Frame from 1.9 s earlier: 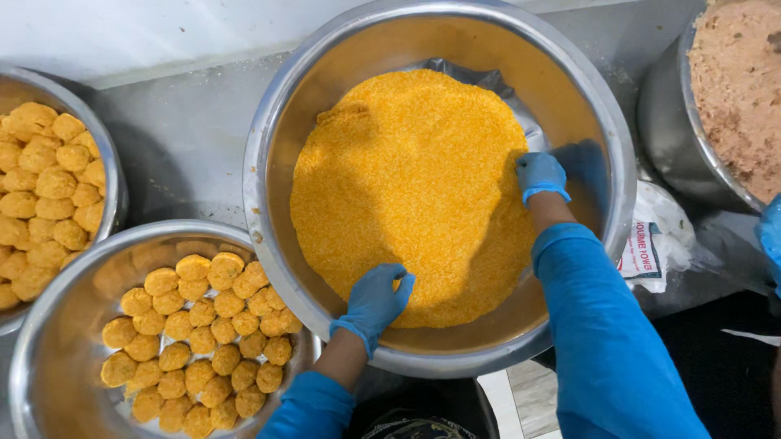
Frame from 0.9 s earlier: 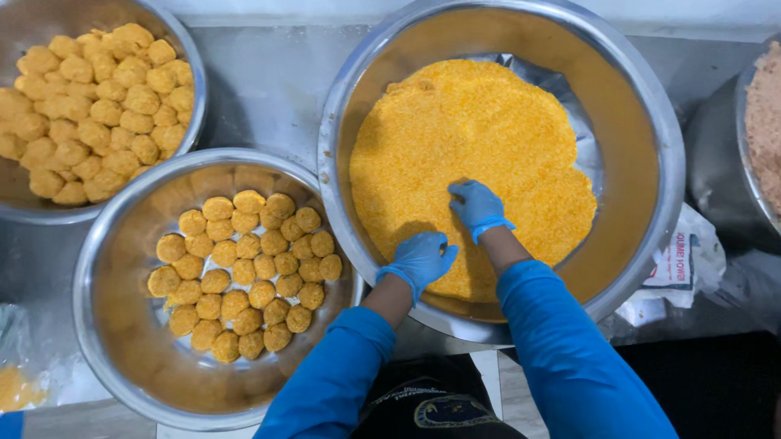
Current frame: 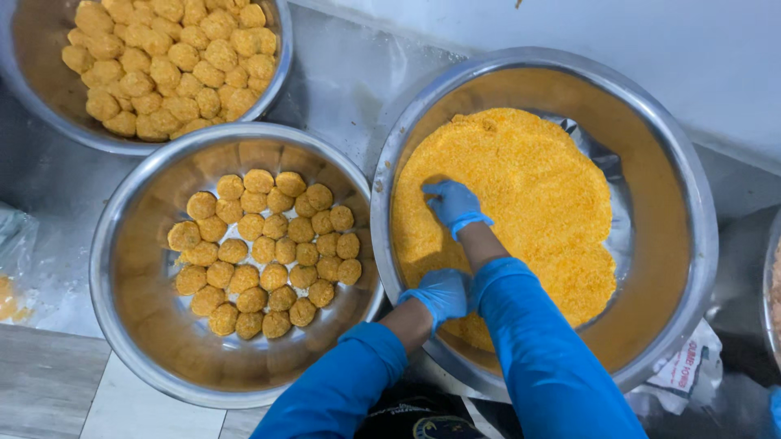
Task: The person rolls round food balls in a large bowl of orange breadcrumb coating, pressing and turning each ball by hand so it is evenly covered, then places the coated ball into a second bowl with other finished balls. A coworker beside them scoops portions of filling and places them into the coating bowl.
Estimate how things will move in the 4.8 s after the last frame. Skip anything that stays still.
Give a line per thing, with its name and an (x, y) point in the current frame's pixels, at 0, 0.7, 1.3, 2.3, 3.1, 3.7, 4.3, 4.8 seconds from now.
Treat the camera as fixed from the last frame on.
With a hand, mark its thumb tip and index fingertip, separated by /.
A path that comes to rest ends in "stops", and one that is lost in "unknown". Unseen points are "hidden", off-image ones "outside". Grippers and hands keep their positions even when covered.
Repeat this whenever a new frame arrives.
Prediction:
round food ball: hidden (626, 320) (626, 320) hidden hidden (508, 300) (512, 306) (552, 315)
left hand: (479, 299)/(468, 295) (476, 294)/(463, 293) (448, 290)/(443, 273) (447, 298)/(458, 292) (458, 298)/(457, 285) (456, 236)/(475, 253) (478, 253)/(490, 272) (473, 247)/(491, 264)
right hand: (428, 202)/(421, 188) (466, 166)/(474, 148) (448, 323)/(458, 289) (563, 274)/(572, 262) (519, 279)/(555, 254) (482, 302)/(504, 271) (511, 282)/(490, 272) (521, 290)/(501, 268)

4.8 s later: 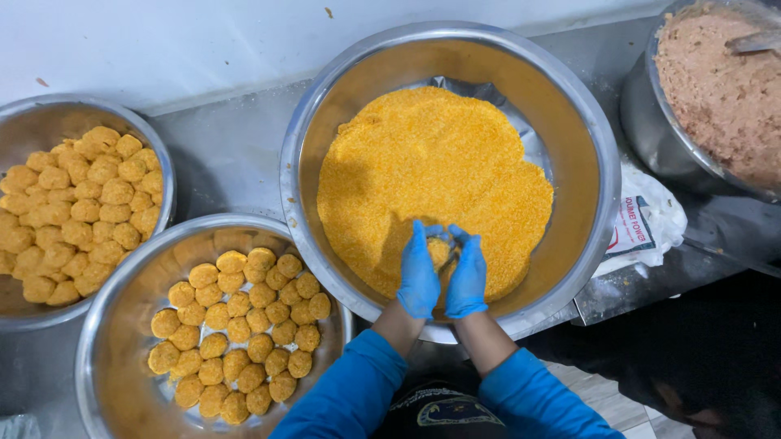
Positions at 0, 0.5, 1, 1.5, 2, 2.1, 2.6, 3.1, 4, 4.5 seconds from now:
round food ball: (437, 251) (436, 257) (436, 260) (420, 257) (418, 256) (422, 255) (440, 253) (443, 254) (441, 257) (449, 259)
left hand: (416, 225)/(441, 230) (410, 230)/(441, 235) (421, 229)/(444, 232) (408, 231)/(423, 232) (390, 238)/(416, 236) (394, 237)/(423, 230) (416, 230)/(445, 231) (417, 230)/(447, 232) (418, 232)/(455, 240) (421, 230)/(458, 239)
right hand: (476, 238)/(453, 229) (466, 253)/(455, 235) (456, 247)/(456, 234) (442, 220)/(442, 209) (441, 241)/(435, 234) (449, 228)/(442, 229) (466, 238)/(460, 224) (462, 246)/(456, 236) (451, 252)/(446, 244) (474, 248)/(461, 235)

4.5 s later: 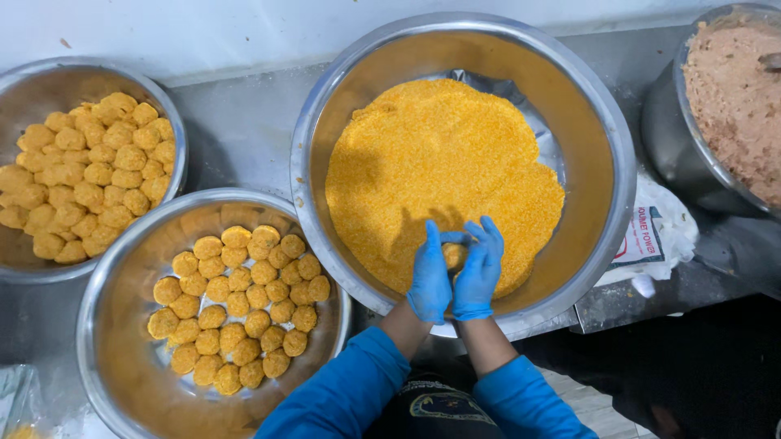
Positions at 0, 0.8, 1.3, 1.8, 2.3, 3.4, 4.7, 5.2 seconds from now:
round food ball: hidden hidden hidden hidden hidden (494, 243) (508, 227) (483, 233)
left hand: (428, 223)/(464, 235) (440, 223)/(466, 224) (438, 222)/(467, 228) (432, 225)/(461, 227) (294, 294)/(304, 288) (421, 258)/(414, 255) (462, 242)/(455, 239) (441, 221)/(460, 238)
right hand: (479, 245)/(467, 232) (479, 234)/(466, 239) (472, 242)/(460, 242) (460, 258)/(451, 236) (450, 255)/(441, 247) (416, 269)/(434, 247) (488, 242)/(506, 221) (448, 252)/(455, 231)

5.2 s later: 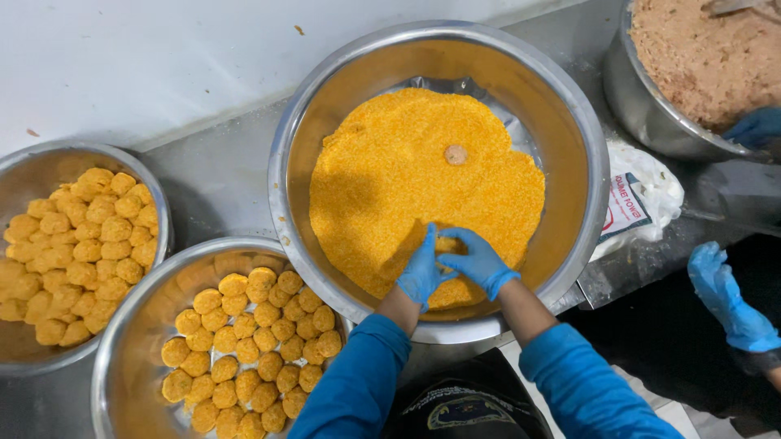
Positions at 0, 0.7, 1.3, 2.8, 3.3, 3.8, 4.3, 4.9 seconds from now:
round food ball: (474, 229) (434, 247) (443, 256) (443, 255) (444, 258) (446, 257) (452, 253) (305, 335)
left hand: (430, 226)/(453, 238) (413, 222)/(438, 227) (431, 232)/(446, 226) (424, 234)/(429, 218) (419, 232)/(435, 221) (408, 228)/(439, 219) (412, 231)/(448, 223) (289, 312)/(312, 317)
right hand: (444, 255)/(447, 233) (469, 230)/(447, 224) (469, 239)/(438, 240) (459, 228)/(434, 231) (463, 230)/(441, 241) (471, 228)/(450, 231) (464, 234)/(452, 236) (457, 225)/(450, 229)

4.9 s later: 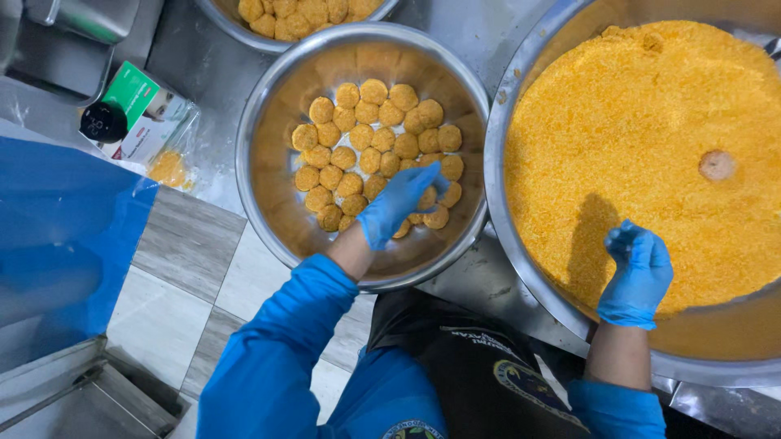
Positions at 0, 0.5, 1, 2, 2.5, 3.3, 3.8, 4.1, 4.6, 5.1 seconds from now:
round food ball: (716, 165) (716, 165) (716, 165) (660, 202) hidden hidden (611, 245) (599, 221) (611, 227) (606, 220)
left hand: (432, 168)/(442, 190) (432, 169)/(443, 176) (605, 216)/(589, 185) (598, 205)/(596, 193) (602, 213)/(590, 185) (645, 216)/(642, 216) (633, 203)/(635, 223) (607, 180)/(619, 214) (603, 183)/(634, 208) (602, 180)/(626, 199)
right hand: (645, 237)/(630, 232) (596, 239)/(594, 234) (591, 217)/(638, 210) (690, 188)/(682, 184) (659, 164)/(708, 144) (674, 242)/(642, 221) (642, 249)/(614, 227) (647, 233)/(630, 213) (649, 232)/(640, 210) (647, 223)/(641, 203)

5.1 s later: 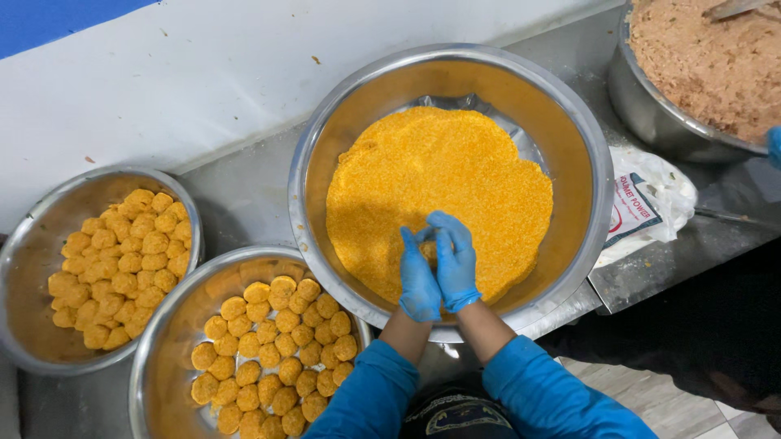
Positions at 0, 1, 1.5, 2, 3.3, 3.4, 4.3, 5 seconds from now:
round food ball: (428, 250) (439, 251) (437, 247) (436, 251) (450, 258) (451, 258) (443, 254) (447, 258)
left hand: (405, 231)/(431, 226) (407, 229)/(440, 231) (407, 231)/(440, 228) (412, 226)/(444, 230) (422, 236)/(454, 233) (419, 243)/(439, 226) (400, 234)/(442, 240) (424, 236)/(447, 239)
right hand: (445, 232)/(434, 224) (439, 242)/(435, 238) (442, 243)/(436, 233) (444, 243)/(442, 231) (482, 244)/(449, 240) (475, 232)/(443, 234) (482, 225)/(453, 223) (458, 248)/(442, 235)

